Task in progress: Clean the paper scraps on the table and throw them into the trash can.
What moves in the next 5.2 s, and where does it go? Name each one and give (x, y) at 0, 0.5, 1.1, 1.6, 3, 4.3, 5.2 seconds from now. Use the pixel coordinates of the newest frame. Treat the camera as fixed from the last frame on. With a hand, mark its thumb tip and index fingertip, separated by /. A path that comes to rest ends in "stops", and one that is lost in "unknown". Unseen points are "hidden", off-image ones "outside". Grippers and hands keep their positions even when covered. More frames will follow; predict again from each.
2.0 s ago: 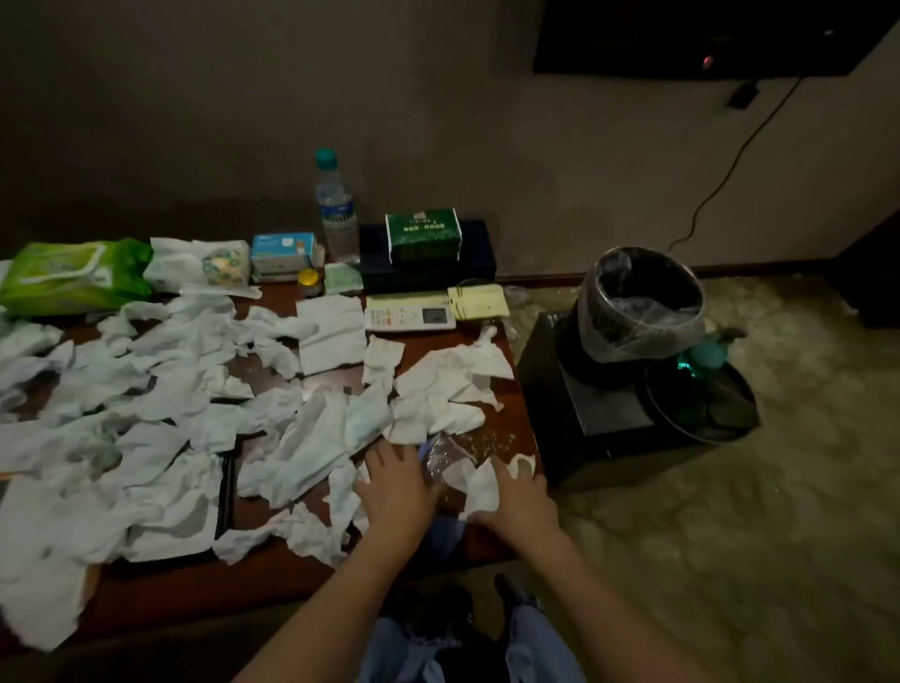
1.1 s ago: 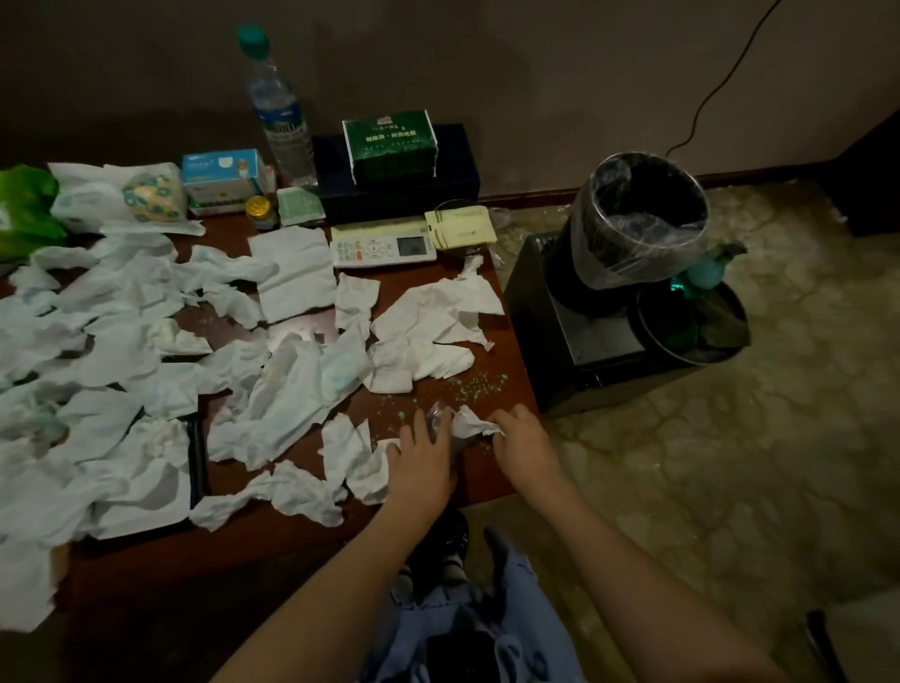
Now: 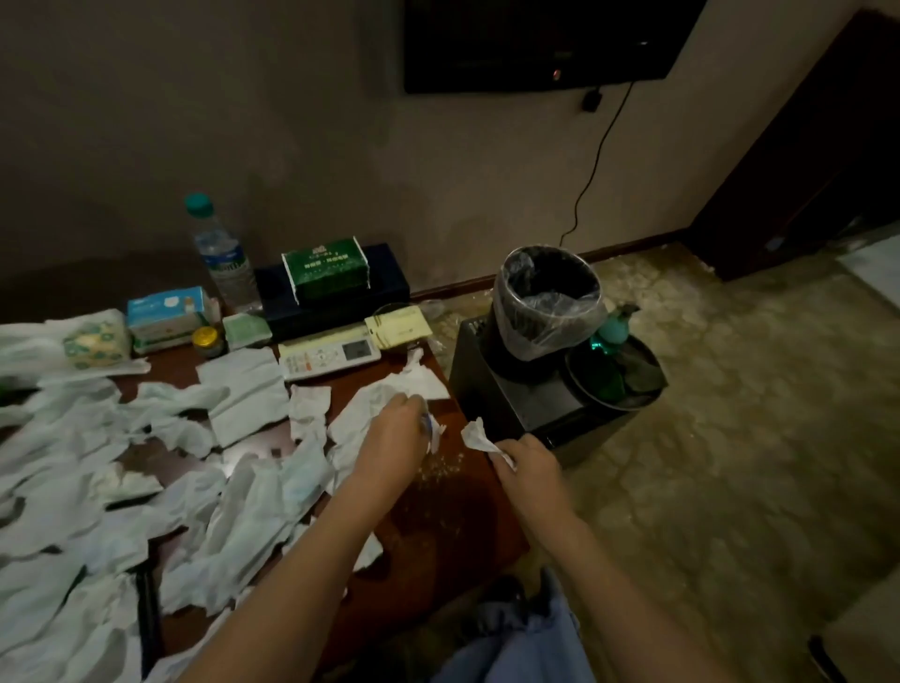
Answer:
clear and blue plastic wrapper: (427, 430) (568, 265) (572, 263) (546, 278) hidden hidden hidden
small crumpled white tissue: (481, 439) (596, 282) (606, 253) (583, 254) (537, 273) (537, 273) hidden
large crumpled white tissue: (377, 403) (377, 403) (377, 403) (377, 403) (384, 412) (401, 392) (564, 263)
left hand: (418, 420)/(422, 418) (555, 262)/(567, 260) (559, 266)/(570, 255) (542, 282)/(541, 284) (394, 411)/(367, 392) (373, 424)/(373, 409) (542, 255)/(536, 246)
right hand: (494, 448)/(491, 444) (596, 311)/(599, 310) (604, 276)/(600, 268) (568, 283)/(569, 271) (421, 389)/(412, 383) (437, 357)/(421, 365) (592, 255)/(586, 251)

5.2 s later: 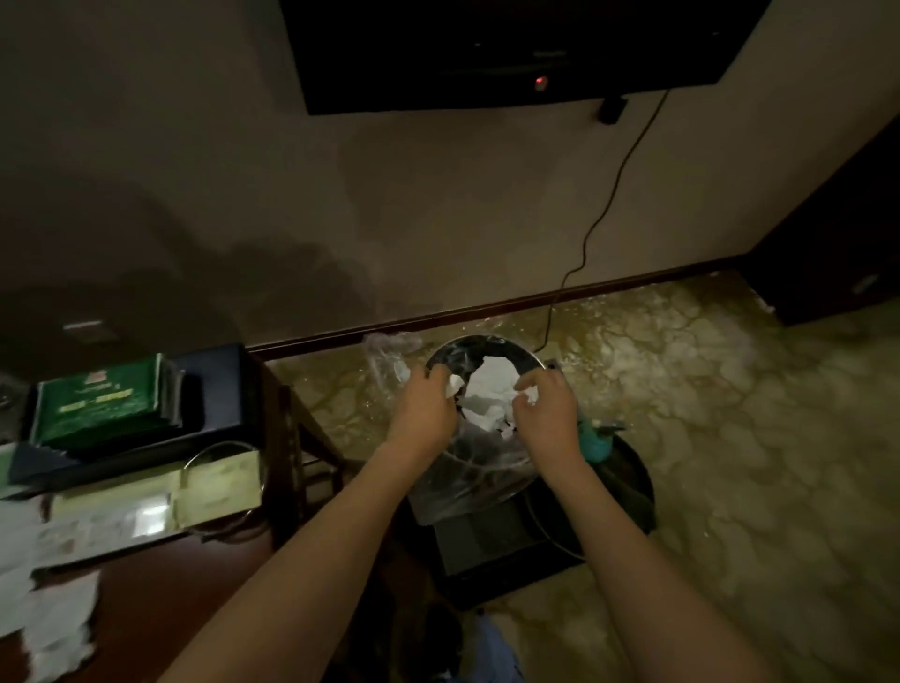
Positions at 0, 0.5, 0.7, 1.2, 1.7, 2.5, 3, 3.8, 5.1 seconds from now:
large crumpled white tissue: (489, 393) (497, 396) (488, 397) (485, 412) (485, 412) (485, 412) (485, 412) (485, 412) hidden
small white tissue piece: (59, 624) (59, 624) (59, 624) (59, 624) (59, 624) (80, 625) (74, 633) (316, 513) (508, 396)
large wrinkled white tissue: outside outside outside outside outside outside outside (222, 553) (472, 403)
left hand: (445, 392)/(445, 369) (481, 414)/(472, 390) (453, 416)/(449, 397) (295, 497)/(297, 469) outside/(6, 682) outside outside (162, 490)/(188, 493) (469, 424)/(470, 430)
right hand: (524, 397)/(516, 390) (518, 404)/(521, 395) (482, 420)/(494, 402) (337, 455)/(336, 430) (70, 644)/(78, 607) (83, 648)/(80, 608) (60, 669)/(76, 642) (290, 524)/(315, 478) (501, 407)/(512, 386)

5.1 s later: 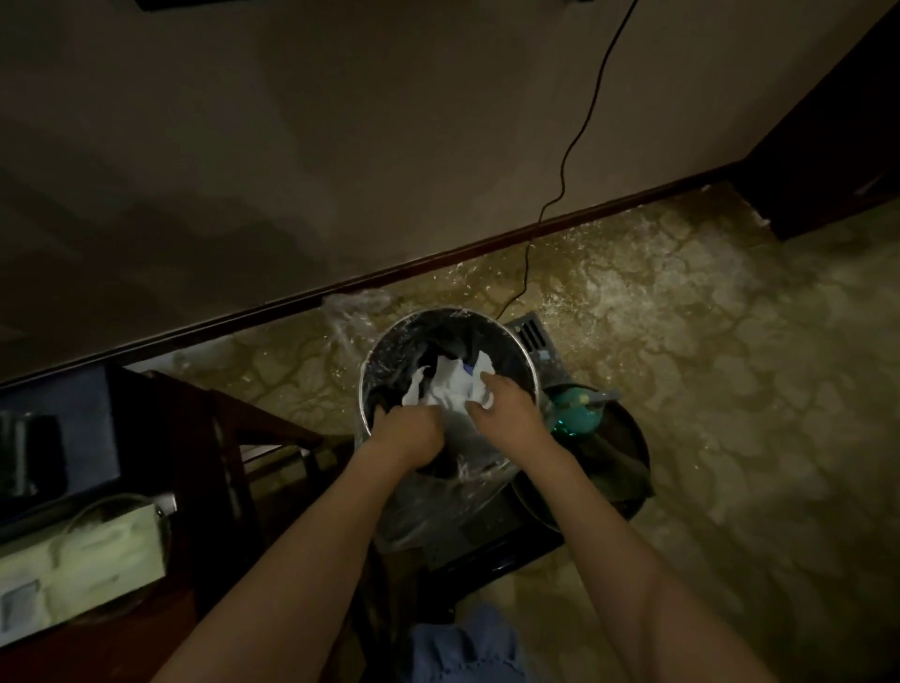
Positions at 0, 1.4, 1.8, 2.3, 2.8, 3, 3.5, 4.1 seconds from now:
crumpled white tissue: outside outside outside outside outside outside outside (520, 411)
long twisted white tissue: outside outside outside outside outside outside (203, 623) (429, 399)
left hand: (433, 421)/(437, 425) outside outside outside outside outside outside (428, 408)/(421, 394)
right hand: (469, 401)/(482, 369) outside outside outside outside outside outside/(284, 647) (538, 433)/(521, 409)

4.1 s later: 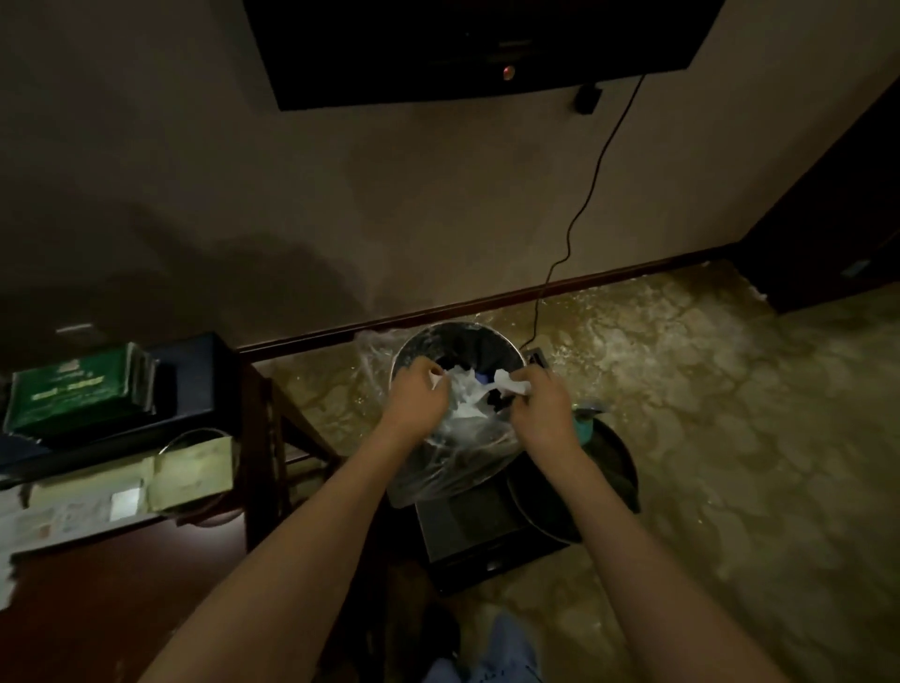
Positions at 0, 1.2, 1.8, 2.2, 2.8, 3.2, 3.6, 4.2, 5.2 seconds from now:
bunch of crumpled white tissue: outside outside outside outside outside outside outside outside (323, 600)
left hand: (442, 374)/(438, 368) (158, 566)/(183, 535) outside outside outside outside outside outside (255, 653)/(274, 611)
right hand: (523, 398)/(511, 382) (225, 532)/(228, 498) outside outside outside outside outside outside outside

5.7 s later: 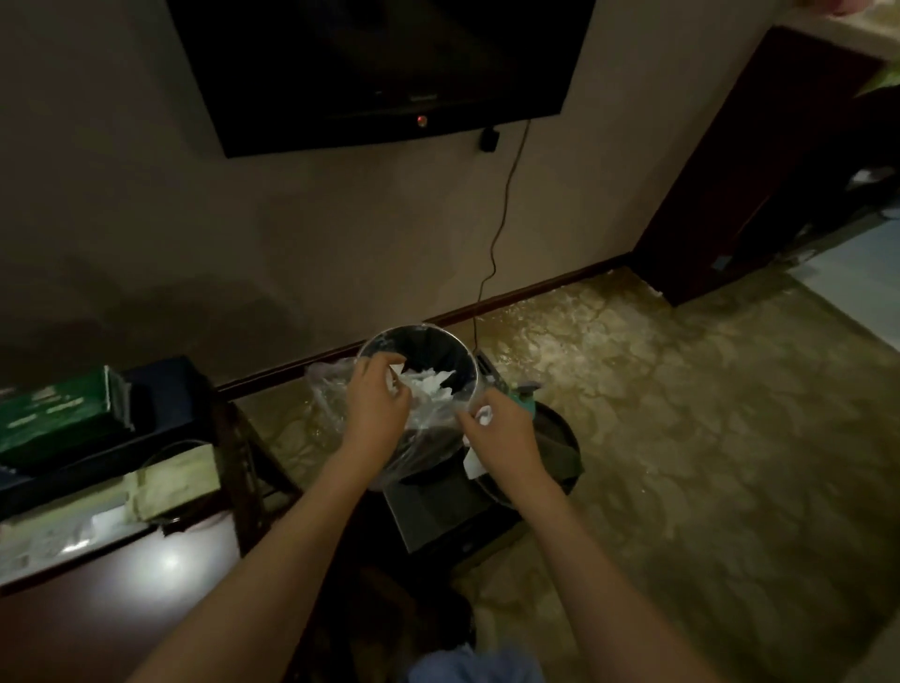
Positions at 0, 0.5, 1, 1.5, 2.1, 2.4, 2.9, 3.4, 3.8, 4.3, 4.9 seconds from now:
bunch of crumpled white tissue: (395, 377) (402, 353) (410, 366) hidden hidden hidden hidden hidden hidden hidden hidden
square white tissue sheet: (478, 438) (494, 384) (441, 373) (452, 375) (452, 375) hidden hidden hidden hidden hidden hidden
left hand: (398, 381)/(402, 355) (442, 373)/(410, 351) (404, 372)/(399, 362) (333, 397)/(323, 382) outside outside outside outside outside outside outside
right hand: (456, 412)/(471, 422) (480, 358)/(488, 362) (433, 364)/(440, 335) (354, 402)/(354, 374) outside outside outside outside outside outside outside

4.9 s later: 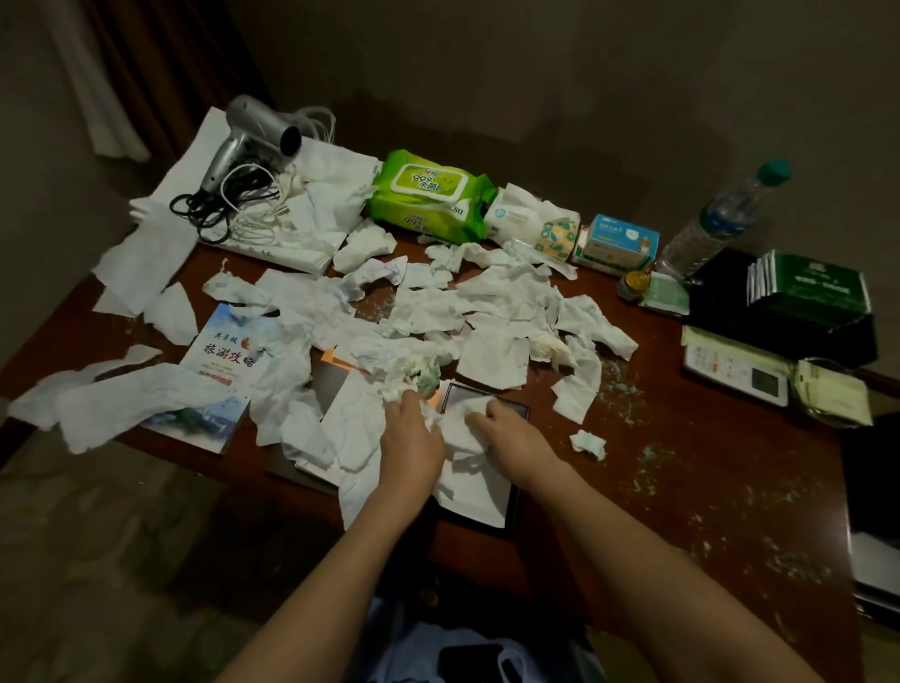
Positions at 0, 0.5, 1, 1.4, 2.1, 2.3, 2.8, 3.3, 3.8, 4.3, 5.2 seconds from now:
crumpled white tissue: (422, 410) (487, 388) hidden hidden hidden hidden outside outside outside outside hidden
wadded white tissue: (465, 425) (559, 407) outside outside outside outside outside outside outside outside hidden
left hand: (431, 421)/(415, 393) (479, 396)/(485, 392) outside outside outside outside outside outside outside outside/(890, 483) (518, 554)/(484, 521)
right hand: (490, 443)/(472, 416) (546, 400)/(559, 424) outside outside outside outside outside outside outside outside (613, 520)/(600, 468)

